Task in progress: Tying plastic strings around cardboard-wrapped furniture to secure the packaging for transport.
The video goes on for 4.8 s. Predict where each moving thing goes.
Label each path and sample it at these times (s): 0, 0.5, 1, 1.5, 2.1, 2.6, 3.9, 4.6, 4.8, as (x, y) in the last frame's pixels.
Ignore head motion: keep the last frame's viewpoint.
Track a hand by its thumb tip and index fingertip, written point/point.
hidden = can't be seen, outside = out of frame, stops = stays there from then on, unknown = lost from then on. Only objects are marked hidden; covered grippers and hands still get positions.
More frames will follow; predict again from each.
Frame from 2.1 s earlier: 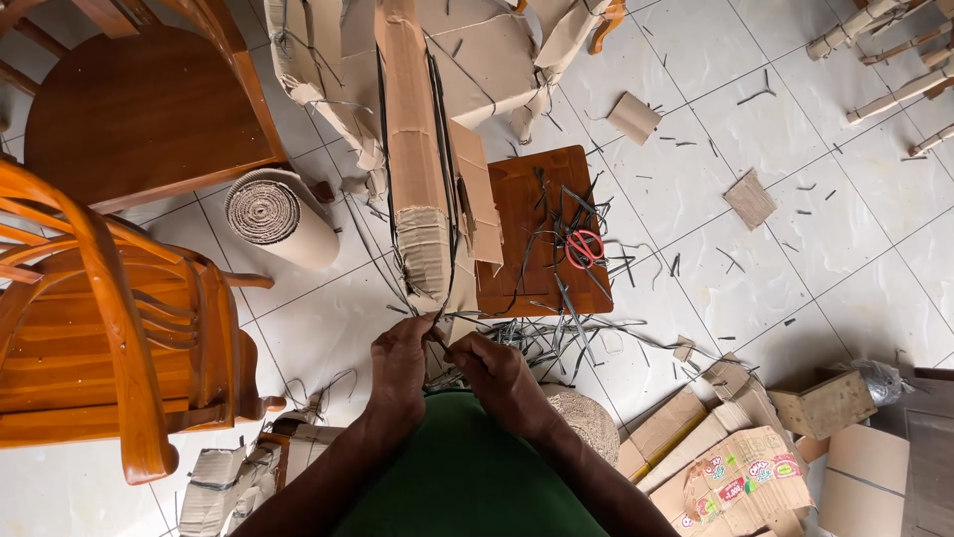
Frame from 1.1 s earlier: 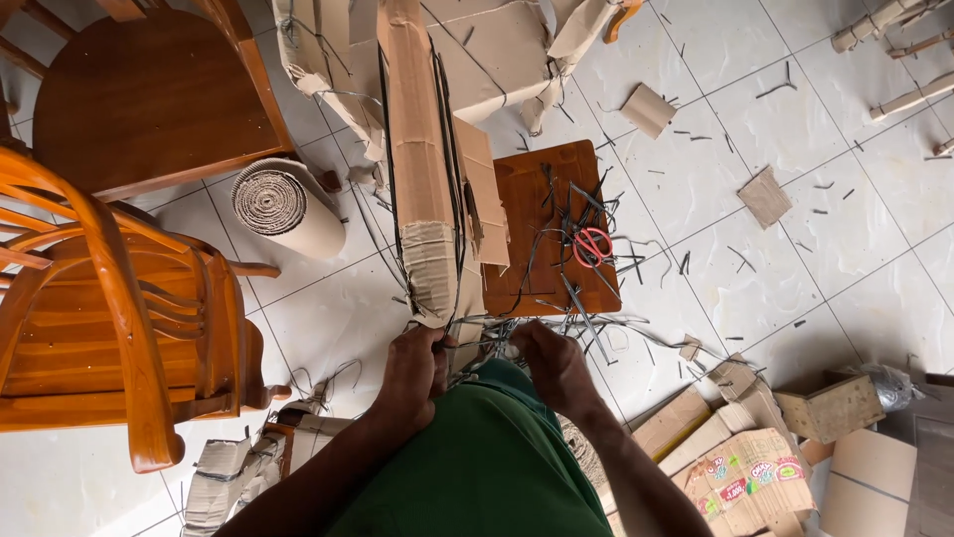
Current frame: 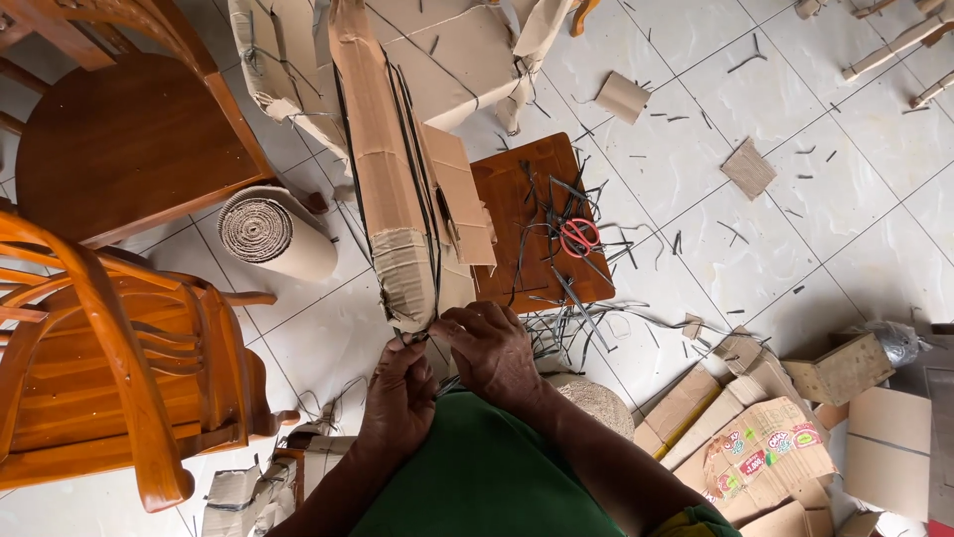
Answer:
black plastic tying string: (429, 325) (429, 326) (428, 329) (431, 333) (421, 322) (421, 324) (410, 319) (439, 317) (435, 319)
left hand: (425, 346)/(411, 349) (435, 347)/(428, 348) (436, 349)/(434, 348) (423, 338)/(420, 348) (386, 346)/(393, 356) (357, 298)/(366, 313) (312, 304)/(312, 308) (407, 327)/(402, 331) (413, 333)/(403, 346)
right hand: (452, 333)/(434, 328) (438, 334)/(437, 335) (435, 339)/(453, 346) (490, 305)/(469, 333) (449, 293)/(439, 307) (461, 340)/(459, 344) (472, 298)/(497, 318) (498, 301)/(509, 322) (484, 336)/(504, 344)

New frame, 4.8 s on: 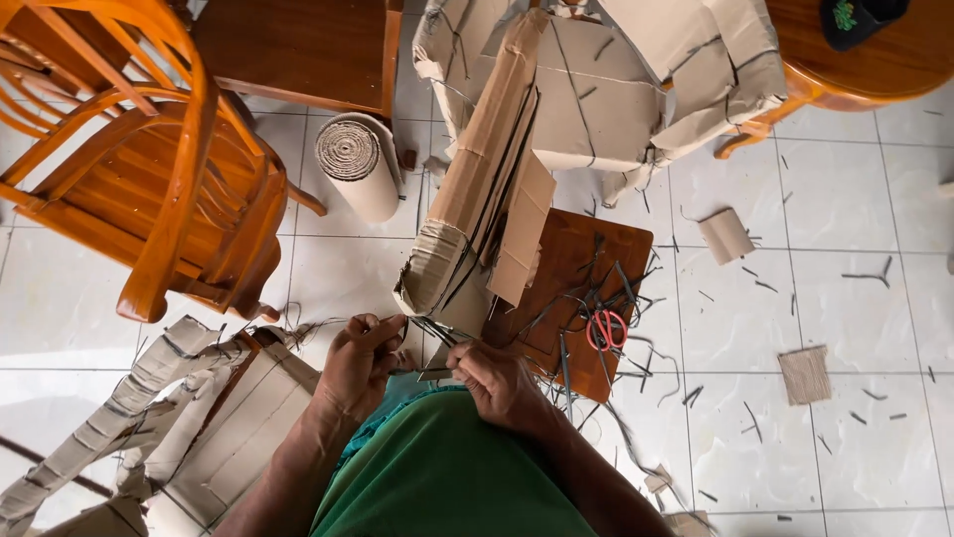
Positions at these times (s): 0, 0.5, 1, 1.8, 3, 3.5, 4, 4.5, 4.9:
black plastic tying string: (425, 321) (420, 320) (408, 314) (414, 315) (404, 318) (411, 324) (408, 322) (416, 322) (405, 320)
left hand: (400, 320)/(385, 324) (410, 328)/(425, 334) (402, 350)/(420, 330) (403, 351)/(411, 348) (399, 350)/(408, 335) (387, 337)/(388, 307) (392, 349)/(410, 341) (409, 333)/(419, 339) (366, 308)/(390, 318)
right hand: (454, 363)/(466, 382) (406, 384)/(416, 386) (388, 351)/(402, 353) (402, 329)/(395, 320) (387, 370)/(393, 354) (416, 360)/(400, 332) (423, 347)/(412, 345) (413, 331)/(418, 342) (414, 342)/(406, 337)

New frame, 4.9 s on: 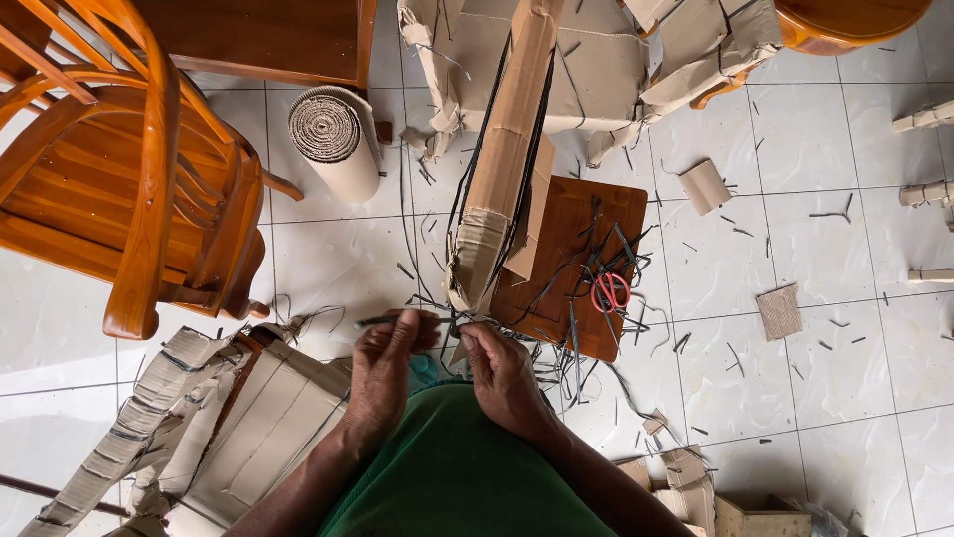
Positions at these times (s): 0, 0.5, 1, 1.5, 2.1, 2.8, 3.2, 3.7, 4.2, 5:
left hand: (414, 311)/(437, 317) (458, 345)/(456, 321) (430, 269)/(402, 297) (407, 300)/(383, 330) (436, 177)/(424, 219) (443, 183)/(437, 195) (393, 309)/(406, 315) (442, 340)/(456, 331) (427, 352)/(436, 340) (437, 335)/(445, 331)
right hand: (464, 338)/(454, 334) (469, 352)/(472, 333) (443, 379)/(445, 375) (507, 328)/(474, 336) (423, 361)/(444, 403) (535, 366)/(518, 406) (503, 401)/(485, 395) (463, 366)/(460, 353) (408, 338)/(417, 343) (452, 345)/(450, 351)

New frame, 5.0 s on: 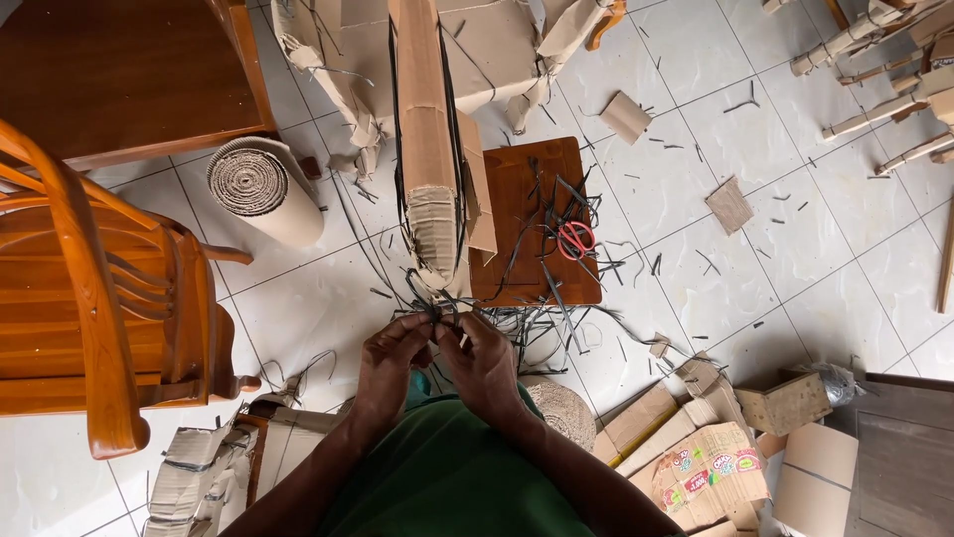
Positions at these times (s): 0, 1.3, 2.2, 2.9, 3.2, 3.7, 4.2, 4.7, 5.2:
red-handled scissors: (571, 237) (571, 237) (571, 237) (571, 237) (571, 237) (571, 237) (571, 237) (564, 232) (585, 259)
black plastic tying string: (438, 307) (438, 306) (425, 298) (447, 296) (431, 304) (411, 307) (383, 325) (423, 301) (443, 282)
left hand: (427, 323)/(434, 318) (417, 311)/(419, 308) (355, 204)/(347, 204) (354, 207)/(345, 194) (409, 303)/(430, 314) (399, 318)/(410, 319) (384, 343)/(393, 342) (438, 327)/(429, 322) (451, 309)/(458, 315)
right hand: (444, 324)/(444, 332) (438, 327)/(427, 313) (457, 324)/(441, 352) (476, 369)/(482, 378) (478, 363)/(482, 374) (531, 278)/(524, 283) (587, 229)/(583, 209) (564, 238)/(577, 201) (601, 267)/(571, 256)

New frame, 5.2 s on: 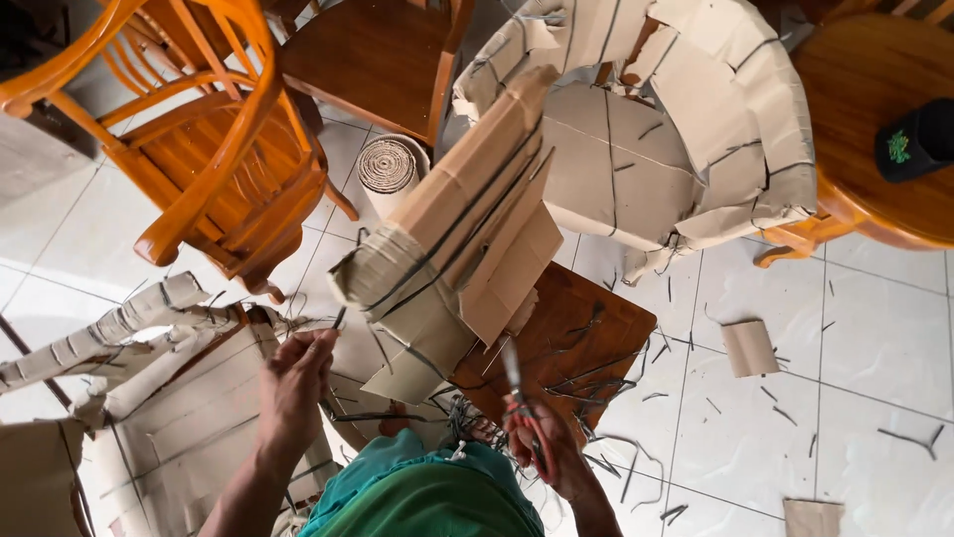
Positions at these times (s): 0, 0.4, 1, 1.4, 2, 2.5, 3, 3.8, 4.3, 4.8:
red-handled scissors: (525, 415) (400, 399) (391, 387) (463, 470) (388, 369) (421, 420) (455, 340) (456, 296) (540, 192) (567, 164)
black plastic tying string: (346, 310) (337, 311) (328, 322) (349, 313) (345, 314) (360, 303) (358, 292) (355, 261) (460, 252) (453, 224)
cardboard-wrapped furniture panel: (450, 221) (450, 221) (450, 221) (450, 221) (450, 221) (450, 221) (450, 221) (455, 219) (458, 212) (486, 239)
left hand: (330, 334)/(332, 344) (318, 338)/(321, 341) (297, 348)/(306, 355) (348, 335)/(363, 342) (328, 338)/(338, 357) (338, 311)/(351, 318) (365, 289)/(376, 286) (375, 265)/(387, 263) (433, 180)/(439, 183) (509, 158)/(513, 163)
right hand: (516, 429)/(509, 399) (377, 398)/(375, 391) (356, 389)/(361, 375) (426, 485)/(417, 456) (355, 378)/(364, 366) (391, 434)/(410, 415) (428, 333)/(456, 324) (434, 297)/(460, 282) (522, 185)/(541, 182) (551, 156)/(566, 158)

